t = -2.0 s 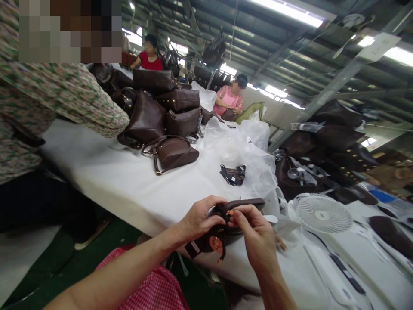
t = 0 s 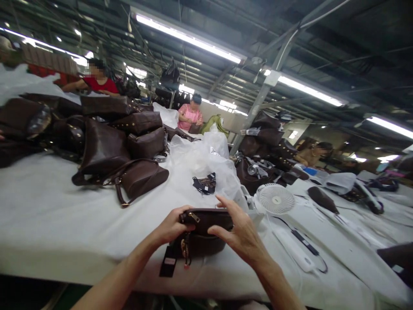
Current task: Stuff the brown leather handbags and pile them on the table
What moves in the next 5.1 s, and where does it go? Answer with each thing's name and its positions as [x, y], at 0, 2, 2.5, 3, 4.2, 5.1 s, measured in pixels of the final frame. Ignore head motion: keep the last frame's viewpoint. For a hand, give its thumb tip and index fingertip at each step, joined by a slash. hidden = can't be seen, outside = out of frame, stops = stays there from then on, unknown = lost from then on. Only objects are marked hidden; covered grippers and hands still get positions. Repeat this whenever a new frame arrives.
small brown leather handbag: [205, 231] hidden hidden [305, 205] stops
brown leather handbag with long strap: [142, 178] hidden [158, 174] [185, 211] [178, 204] [169, 209]

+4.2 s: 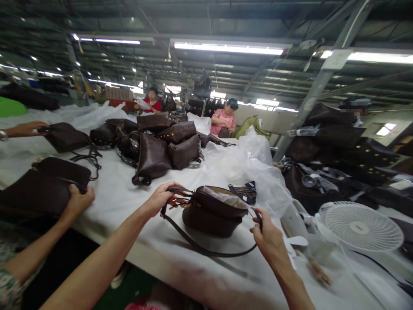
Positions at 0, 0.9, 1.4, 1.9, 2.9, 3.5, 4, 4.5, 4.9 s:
brown leather handbag with long strap: [214, 212] [205, 215] [205, 211] [205, 211] [205, 211] [205, 211] [203, 214] [201, 215] [202, 218]
black hang tag: hidden hidden [244, 189] [251, 179] [235, 239] [205, 278] [200, 242] [198, 222] [197, 215]
left hand: [176, 195]/[183, 188] [191, 205]/[193, 187] unknown
right hand: [258, 225]/[254, 208] [252, 215]/[248, 206] [249, 198]/[245, 192] [253, 188]/[251, 182] [237, 244]/[243, 248] [186, 235]/[191, 246] [190, 194]/[189, 199] [182, 190]/[183, 195] [181, 186]/[182, 191]

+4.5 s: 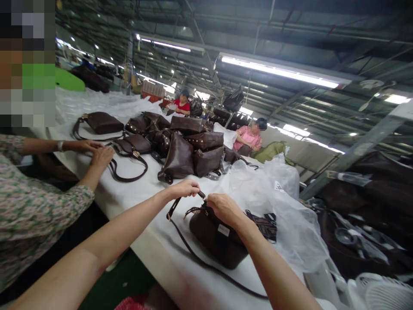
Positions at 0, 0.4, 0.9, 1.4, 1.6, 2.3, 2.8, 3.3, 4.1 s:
brown leather handbag with long strap: [219, 232] [220, 235] [220, 236] [228, 238] [227, 238] [229, 238] [229, 238] stops
black hang tag: [221, 240] [221, 233] [219, 232] [224, 228] [222, 224] [222, 223] [218, 231] stops
left hand: [200, 191]/[199, 195] [197, 187]/[199, 188] [201, 209]/[206, 213] [206, 214]/[207, 207] [207, 210]/[211, 206] [213, 206]/[215, 205] [204, 204]/[206, 205] [205, 198]/[205, 200] [209, 199]/[206, 199]
right hand: [211, 201]/[209, 206] [210, 196]/[208, 202] [212, 196]/[210, 201] [217, 197]/[215, 202] [215, 197]/[214, 201] [217, 199]/[216, 203] [214, 202]/[208, 196] [209, 199]/[206, 203] [212, 199]/[207, 202]

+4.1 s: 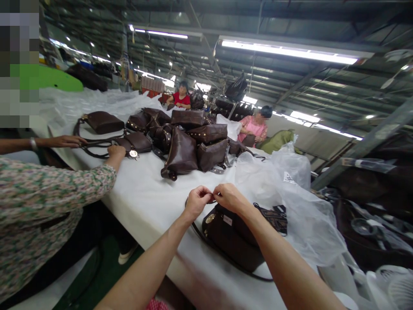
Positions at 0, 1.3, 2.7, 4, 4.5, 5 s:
black hang tag: [226, 226] [227, 228] hidden hidden hidden [173, 227]
left hand: [214, 195]/[211, 195] [212, 200]/[210, 198] [207, 194]/[210, 193] [198, 196]/[203, 188] [193, 191]/[198, 183] [170, 213]/[174, 209]
right hand: [217, 195]/[212, 198] [222, 199]/[216, 200] [218, 197]/[215, 200] [202, 194]/[199, 194] [204, 201]/[200, 190] [227, 212]/[221, 204]

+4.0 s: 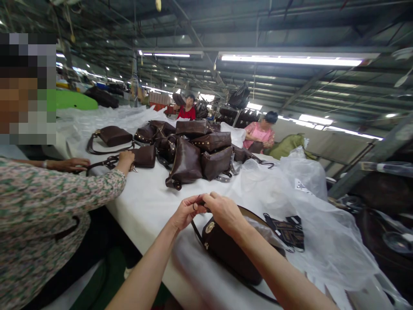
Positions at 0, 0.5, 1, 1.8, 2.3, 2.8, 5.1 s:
brown leather handbag with long strap: [240, 245] [240, 247] [238, 242] [248, 239] [268, 257] [288, 272] [243, 249]
black hang tag: hidden hidden [177, 238] [200, 268] [188, 263] outside [199, 263]
left hand: [200, 206]/[206, 197] [196, 200]/[201, 192] [174, 224]/[178, 220] [215, 247]/[214, 237] [213, 244]/[206, 245] [212, 185]/[204, 185] [220, 158]/[220, 171]
right hand: [206, 204]/[203, 204] [208, 211]/[204, 199] [233, 223]/[226, 214] [226, 299]/[218, 298] outside [377, 260]/[368, 249] unknown

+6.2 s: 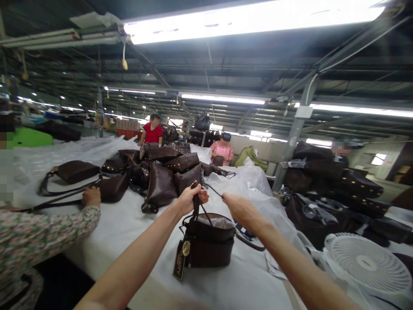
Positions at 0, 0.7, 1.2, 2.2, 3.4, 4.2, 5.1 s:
black hang tag: [179, 262] [181, 261] [184, 260] [181, 261] [179, 261] [182, 261] [189, 257]
left hand: [204, 186]/[201, 192] [210, 182]/[205, 189] [205, 194]/[208, 200] [217, 212]/[212, 217] [188, 183]/[186, 192] [220, 215]/[212, 213] [213, 225]/[215, 220]
right hand: [225, 200]/[224, 202] [196, 202]/[198, 210] [199, 213]/[202, 217] [228, 171]/[226, 176] [232, 226]/[228, 231] [225, 208]/[223, 212] [216, 206]/[216, 206]

